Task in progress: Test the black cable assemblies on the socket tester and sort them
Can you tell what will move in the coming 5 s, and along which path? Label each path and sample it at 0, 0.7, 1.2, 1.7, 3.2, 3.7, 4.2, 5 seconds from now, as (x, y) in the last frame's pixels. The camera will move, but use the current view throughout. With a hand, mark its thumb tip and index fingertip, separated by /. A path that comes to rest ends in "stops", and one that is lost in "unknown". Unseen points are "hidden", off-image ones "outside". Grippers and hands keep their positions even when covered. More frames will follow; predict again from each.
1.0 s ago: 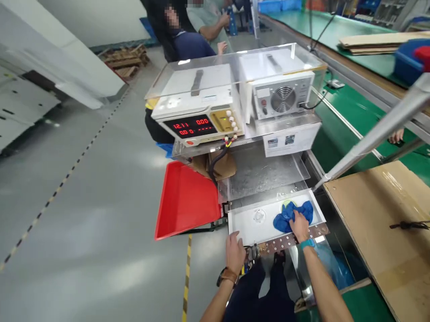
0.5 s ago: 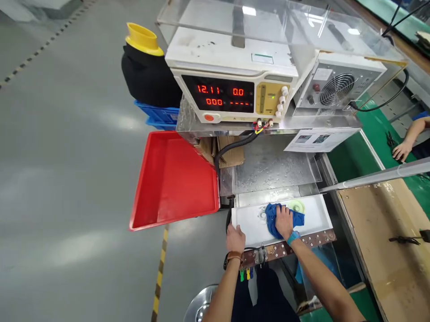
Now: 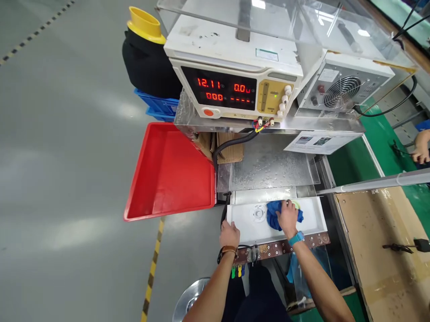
blue cloth: (282, 215) (284, 222) (281, 221) (283, 223) (290, 222) (280, 216) (291, 218) (276, 213)
right hand: (279, 213)/(283, 204) (279, 225)/(280, 214) (280, 220)/(279, 210) (273, 229)/(279, 218) (305, 222)/(298, 214) (291, 219)/(296, 210) (289, 225)/(279, 217) (277, 222)/(266, 210)

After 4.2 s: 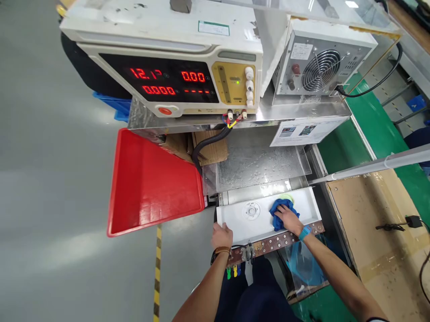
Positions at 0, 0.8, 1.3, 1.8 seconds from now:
blue cloth: (283, 213) (267, 210) (266, 213) (301, 212)
right hand: (283, 219)/(272, 212) (270, 218)/(259, 207) (268, 223)/(262, 205) (301, 216)/(297, 206)

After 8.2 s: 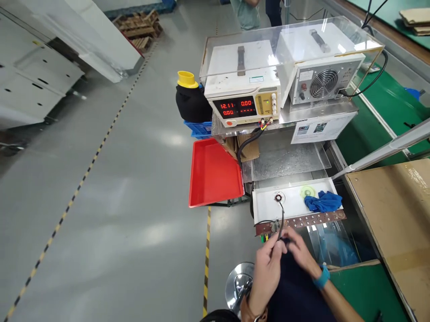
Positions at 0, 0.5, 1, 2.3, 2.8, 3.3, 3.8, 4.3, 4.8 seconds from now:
black cable assembly: (281, 228) (322, 274) (331, 294) (328, 268) (330, 263) (333, 251) (327, 237) (327, 236) (323, 228)
left hand: (283, 240)/(287, 231) (261, 256)/(273, 266) (284, 253)/(282, 253) unknown
right hand: (285, 237)/(279, 232) (316, 271)/(308, 274) (325, 299)/(319, 307) (313, 287)/(307, 300) (314, 284)/(307, 297) (324, 268)/(315, 266) (322, 257)/(309, 264) (320, 257)/(307, 264) (309, 252)/(307, 258)

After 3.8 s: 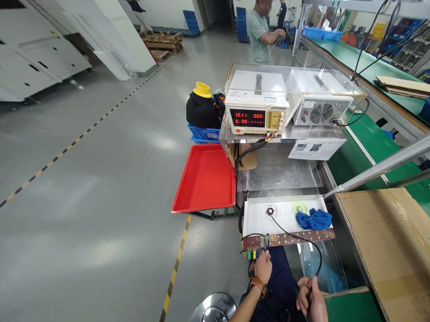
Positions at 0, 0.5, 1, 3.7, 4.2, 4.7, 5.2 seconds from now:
black cable assembly: (319, 256) (319, 254) (315, 246) hidden (410, 262) stops
right hand: (314, 276)/(299, 285) (312, 276)/(298, 286) (300, 270)/(297, 280) unknown

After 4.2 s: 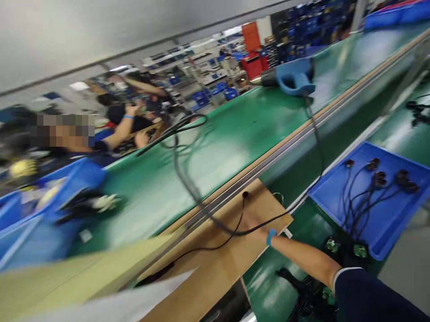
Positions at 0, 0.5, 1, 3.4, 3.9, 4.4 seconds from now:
black cable assembly: (344, 201) (345, 201) (333, 208) (370, 259) outside outside

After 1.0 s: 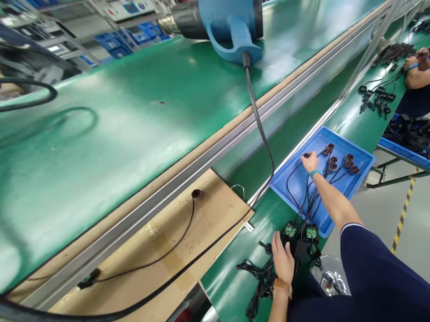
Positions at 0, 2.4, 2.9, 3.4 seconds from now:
black cable assembly: (292, 197) (310, 294) outside outside
right hand: (303, 157)/(308, 155) (314, 292)/(262, 228) outside outside

